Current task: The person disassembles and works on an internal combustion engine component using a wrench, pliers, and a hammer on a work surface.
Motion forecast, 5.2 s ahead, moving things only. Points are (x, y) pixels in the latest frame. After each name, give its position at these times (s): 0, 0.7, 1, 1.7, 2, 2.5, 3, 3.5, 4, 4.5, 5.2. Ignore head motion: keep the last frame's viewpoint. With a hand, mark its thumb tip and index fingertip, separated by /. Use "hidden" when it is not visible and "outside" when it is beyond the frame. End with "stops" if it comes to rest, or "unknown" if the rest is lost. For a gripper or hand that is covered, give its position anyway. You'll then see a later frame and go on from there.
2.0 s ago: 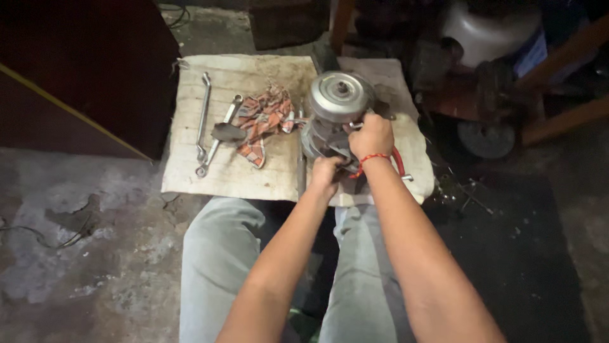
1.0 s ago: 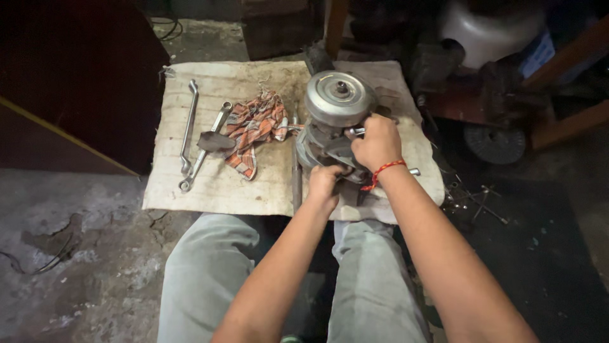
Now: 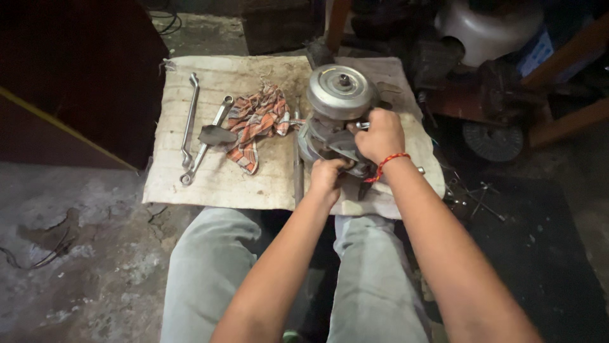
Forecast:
long offset ring wrench: (383, 141) (385, 131) (380, 130) (380, 127) (378, 129) (375, 131) (377, 132) (376, 132) (374, 135) (379, 134) (376, 130)
left hand: (347, 162)/(347, 156) (350, 161)/(350, 154) (343, 161)/(343, 159) (358, 183)/(348, 161) (339, 159)/(344, 159) (342, 160)/(345, 153) (347, 160)/(348, 156) stops

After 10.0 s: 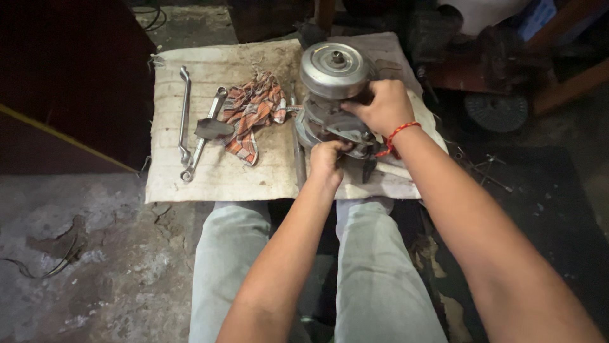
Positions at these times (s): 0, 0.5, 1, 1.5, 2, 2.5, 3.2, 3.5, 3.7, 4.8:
small metal engine with round clutch drum: (334, 102) (337, 104) (337, 102) (336, 102) (337, 101) (337, 100) (345, 101) (347, 102) (350, 102) (339, 100)
long offset ring wrench: (378, 107) (392, 119) (394, 114) (391, 136) (363, 144) (406, 92) (395, 123) (388, 118) (389, 122) (393, 145)
left hand: (346, 144)/(345, 139) (347, 145)/(345, 140) (346, 142)/(343, 137) (347, 143)/(345, 137) (344, 144)/(344, 143) (346, 142)/(340, 138) (341, 140)/(333, 150) (349, 65)/(339, 29) (381, 70)/(377, 29) (342, 92)/(345, 83)
right hand: (345, 107)/(359, 97) (385, 120)/(386, 119) (392, 110)/(387, 105) (378, 117)/(371, 124) (362, 122)/(355, 127) (390, 94)/(389, 90) (385, 129)/(385, 120) (355, 109)/(360, 102) (354, 104)/(354, 97) (346, 129)/(347, 119)

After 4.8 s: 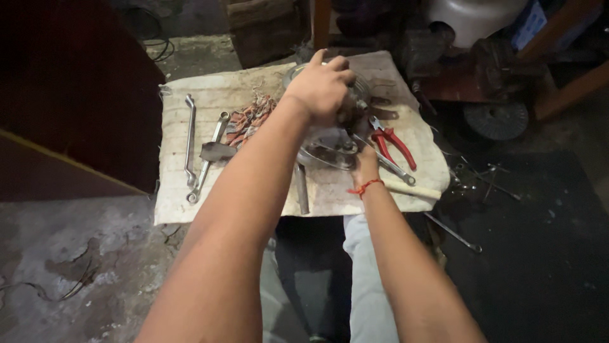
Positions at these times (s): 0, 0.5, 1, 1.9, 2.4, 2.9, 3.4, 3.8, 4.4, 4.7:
small metal engine with round clutch drum: (335, 119) (337, 114) (334, 115) (325, 102) stops
left hand: (336, 112)/(338, 104) (329, 105)/(342, 102) (327, 110)/(332, 101) (309, 92)/(324, 85) (314, 94)/(328, 89) (316, 104)/(325, 93) (320, 100)/(327, 91) (321, 104)/(322, 87) (328, 101)/(324, 84) (325, 99)/(320, 82)
right hand: (345, 146)/(346, 136) (352, 140)/(350, 135) (350, 137)/(348, 138) (328, 132)/(337, 122) (336, 135)/(338, 123) (336, 135)/(341, 129) (336, 135)/(343, 133) (341, 133)/(344, 132) (347, 128)/(349, 131) (335, 136)/(338, 136)

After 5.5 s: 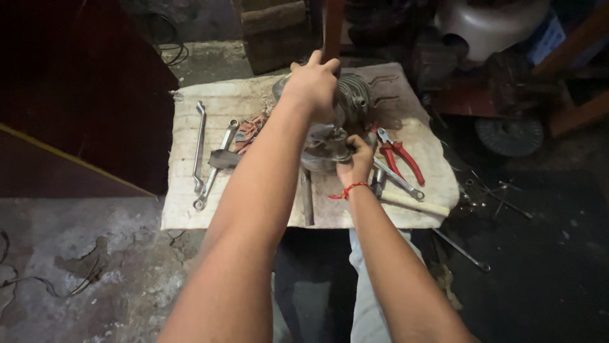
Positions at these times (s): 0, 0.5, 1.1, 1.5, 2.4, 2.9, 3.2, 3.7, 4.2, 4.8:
long offset ring wrench: (393, 176) (393, 176) (393, 176) (393, 176) (393, 176) (393, 176) (388, 169) (387, 168) (385, 171) (381, 168)
left hand: (326, 112)/(325, 95) (324, 120)/(326, 102) (325, 120)/(327, 101) (331, 114)/(332, 98) (326, 117)/(331, 105) (325, 116)/(330, 106) (325, 117)/(329, 107) (324, 118)/(326, 109) (327, 116)/(328, 102) (326, 116)/(329, 104)
right hand: (336, 146)/(341, 146) (340, 147)/(345, 145) (342, 149)/(344, 147) (353, 139)/(350, 137) (348, 142)/(346, 137) (345, 158)/(350, 143) (371, 164)/(376, 153) (374, 165)/(380, 159) (366, 171)/(369, 149) (335, 156)/(349, 143)

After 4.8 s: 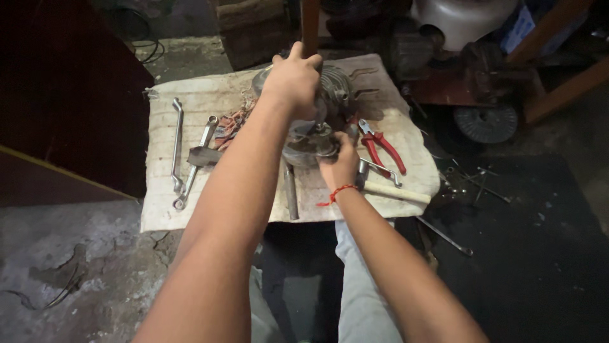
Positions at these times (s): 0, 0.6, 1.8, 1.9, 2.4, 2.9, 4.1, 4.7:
left hand: (305, 109)/(308, 97) (303, 107)/(311, 100) (304, 108)/(305, 100) (304, 109)/(308, 98) (301, 104)/(304, 94) (300, 96)/(305, 85) (300, 105)/(305, 94) (300, 105)/(300, 93)
right hand: (317, 149)/(330, 136) (326, 148)/(331, 134) (440, 195)/(447, 190) (443, 196)/(450, 190) (461, 173)/(467, 169) (367, 123)/(366, 115) (401, 113)/(394, 129) (344, 129)/(340, 128)

